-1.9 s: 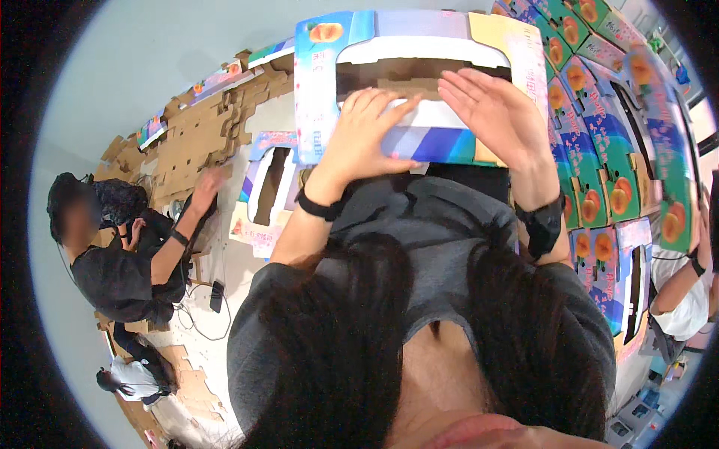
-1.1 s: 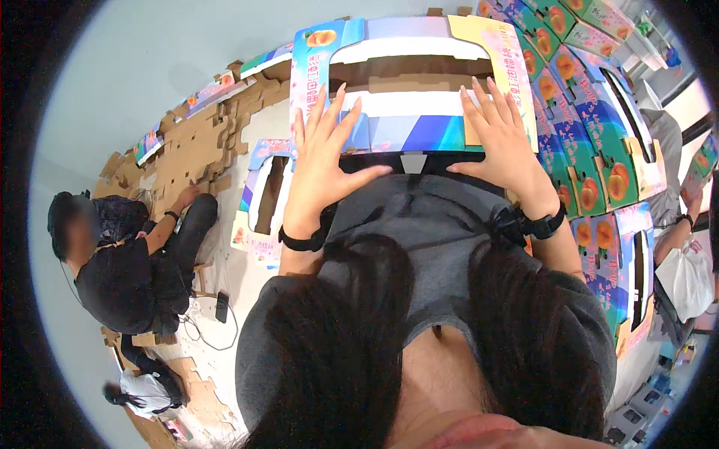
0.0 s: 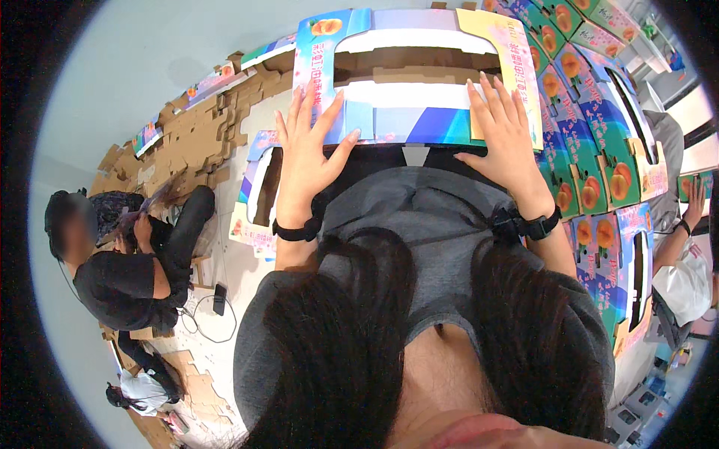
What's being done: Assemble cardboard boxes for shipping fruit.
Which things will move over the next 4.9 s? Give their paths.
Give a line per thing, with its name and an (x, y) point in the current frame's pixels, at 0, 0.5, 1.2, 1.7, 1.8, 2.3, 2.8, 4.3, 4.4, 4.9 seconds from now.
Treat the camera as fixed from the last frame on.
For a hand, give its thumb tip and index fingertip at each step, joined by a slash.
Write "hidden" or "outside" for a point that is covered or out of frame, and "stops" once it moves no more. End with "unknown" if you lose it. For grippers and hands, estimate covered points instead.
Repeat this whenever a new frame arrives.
colorful peach-print cardboard box: (416, 76) (417, 76) (419, 76) (415, 79) (416, 79) (415, 83) (627, 83) (646, 272) (646, 274) (648, 279)
left hand: (354, 135)/(344, 97) (356, 125)/(342, 97) (343, 120)/(332, 93) (402, 119)/(395, 89) (398, 112)/(390, 83) (397, 131)/(388, 97) (190, 175)/(197, 160) (229, 365)/(235, 350) (238, 369)/(242, 359) (148, 401)/(163, 406)

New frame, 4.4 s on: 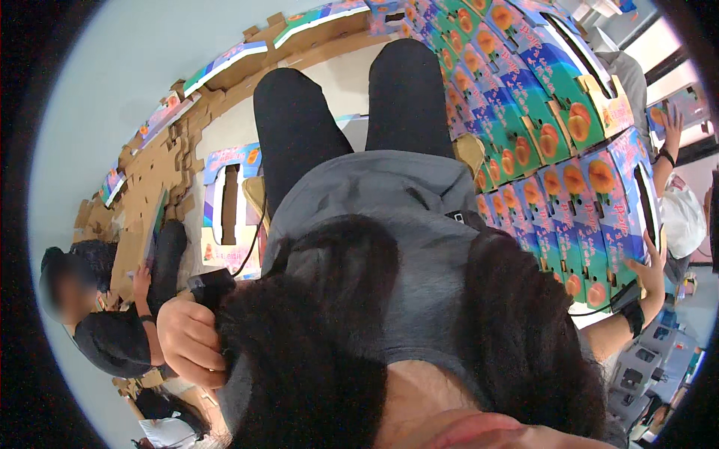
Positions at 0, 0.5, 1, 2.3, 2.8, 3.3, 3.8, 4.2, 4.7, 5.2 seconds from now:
colorful peach-print cardboard box: (231, 207) (231, 207) (231, 207) (180, 190) (230, 57) (339, 51) (341, 63) (343, 60) (348, 67) (348, 72)
left hand: (219, 385)/(220, 376) (155, 434)/(168, 435) (163, 224)/(158, 229) (224, 201)/(194, 208) (245, 132)/(212, 116) (318, 127)/(323, 99) (338, 110)/(319, 105) (336, 97)/(324, 94) (343, 108)/(333, 101) (383, 121)/(363, 86)
right hand: (633, 261)/(645, 232) (621, 221)/(618, 180) (625, 294)/(595, 277) (409, 183)/(420, 183) (414, 145)/(420, 133) (401, 83)/(399, 47) (379, 88)/(396, 73) (392, 85)/(396, 59) (381, 21)/outside (375, 39)/outside

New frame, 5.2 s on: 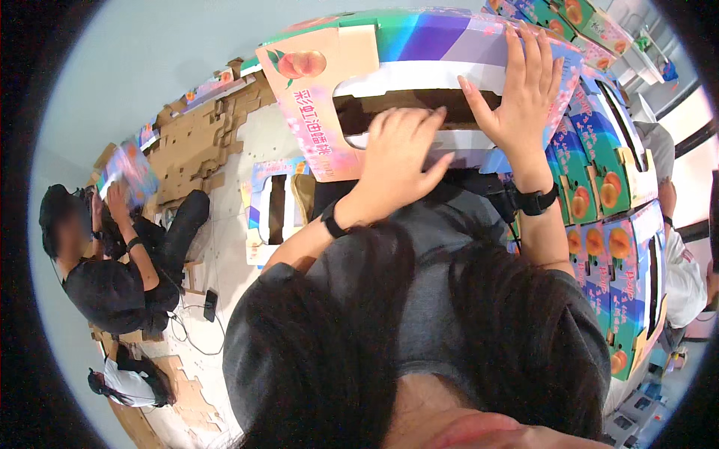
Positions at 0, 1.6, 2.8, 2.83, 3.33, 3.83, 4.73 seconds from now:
colorful peach-print cardboard box: (418, 99) (436, 96) (595, 72) (572, 62) (631, 79) (629, 87) (618, 92)
left hand: (450, 154)/(440, 117) (481, 176)/(491, 151) (327, 158)/(300, 156) (327, 157)/(301, 155) (345, 152)/(341, 147) (350, 153)/(346, 151) (355, 154)/(350, 154)
right hand: (462, 79)/(509, 29) (548, 140)/(505, 127) (627, 52)/(603, 42) (629, 55)/(607, 46) (652, 85)/(642, 98) (642, 66)/(634, 86) (625, 66)/(624, 82)

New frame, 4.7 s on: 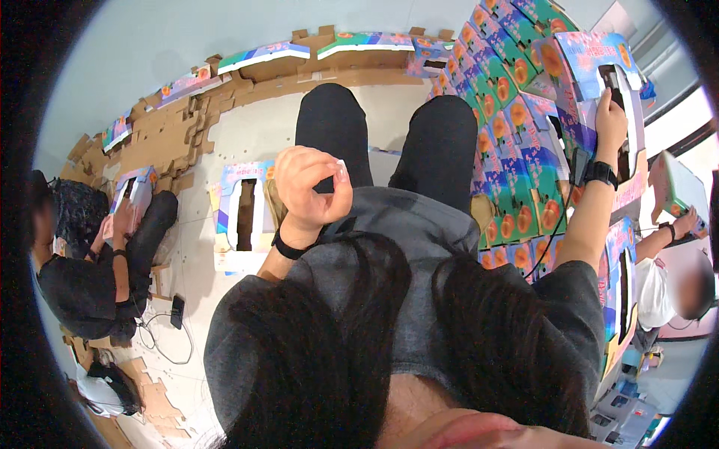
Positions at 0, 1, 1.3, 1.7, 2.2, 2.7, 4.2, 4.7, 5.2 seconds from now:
colorful peach-print cardboard box: (595, 112) (581, 150) (585, 151) (582, 150) (582, 150) (589, 159) stops
colorful peach-print cardboard box: (133, 199) (133, 199) (133, 199) (133, 199) (133, 199) (133, 199) (211, 187) (277, 17) (455, 36)
left hand: (335, 164)/(332, 164) (349, 166)/(347, 165) (345, 160)/(343, 159) (356, 156)/(353, 147) (348, 153)/(342, 139) (240, 128)/(221, 122) (250, 195)/(215, 175) (307, 113)/(253, 57) (389, 157)/(386, 112)
right hand: (606, 87)/(602, 102) (554, 144)/(574, 114) (556, 146)/(577, 117) (548, 144)/(574, 117) (551, 138)/(574, 129) (512, 139)/(514, 136) (450, 175)/(471, 151) (376, 156)/(427, 67) (426, 114)/(430, 89)

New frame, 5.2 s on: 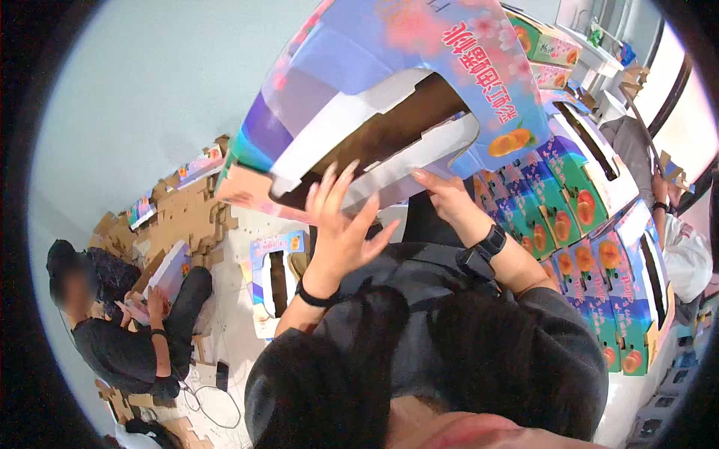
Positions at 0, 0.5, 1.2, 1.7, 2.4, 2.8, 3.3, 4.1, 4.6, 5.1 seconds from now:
colorful peach-print cardboard box: (388, 118) (375, 150) (285, 122) (519, 61) (605, 129) (589, 133) (593, 134) (593, 140) stops
left hand: (387, 219)/(368, 186) (339, 267)/(316, 225) (326, 216)/(240, 203) (258, 229)/(233, 203) (246, 221)/(234, 205) (232, 224)/(227, 211) (184, 249)/(184, 234) (366, 216)/(345, 177) (346, 211)/(341, 183) (251, 268)/(245, 275)
right hand: (412, 171)/(413, 144) (445, 191)/(442, 140) (323, 246)/(344, 159) (539, 142)/(549, 77) (623, 158)/(616, 120) (600, 150)/(593, 117) (580, 148)/(605, 123) (380, 218)/(346, 192) (375, 208)/(328, 238) (382, 234)/(379, 251)

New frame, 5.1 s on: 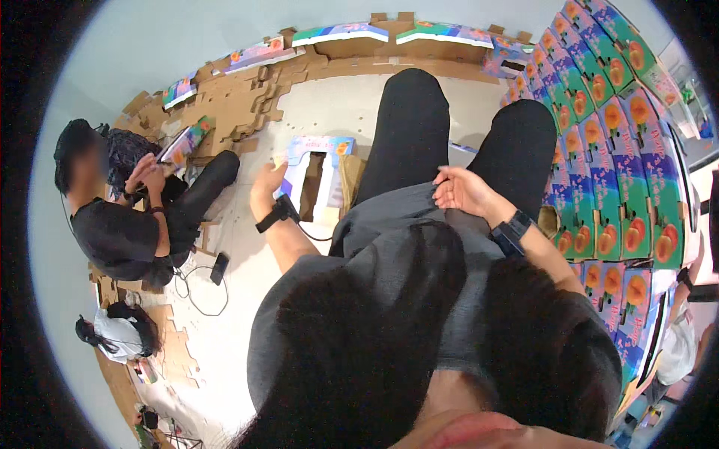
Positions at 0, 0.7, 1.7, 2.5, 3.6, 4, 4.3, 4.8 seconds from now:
colorful peach-print cardboard box: (313, 183) (311, 179) (313, 185) (311, 168) (500, 58) (541, 76) (521, 80) (527, 78)
left hand: (286, 162)/(276, 169) (328, 209)/(307, 209) (339, 221)/(310, 206) (312, 186)/(290, 189) (466, 166)/(442, 133) (426, 142)/(362, 85) (414, 141)/(385, 97) (421, 137)/(403, 124)

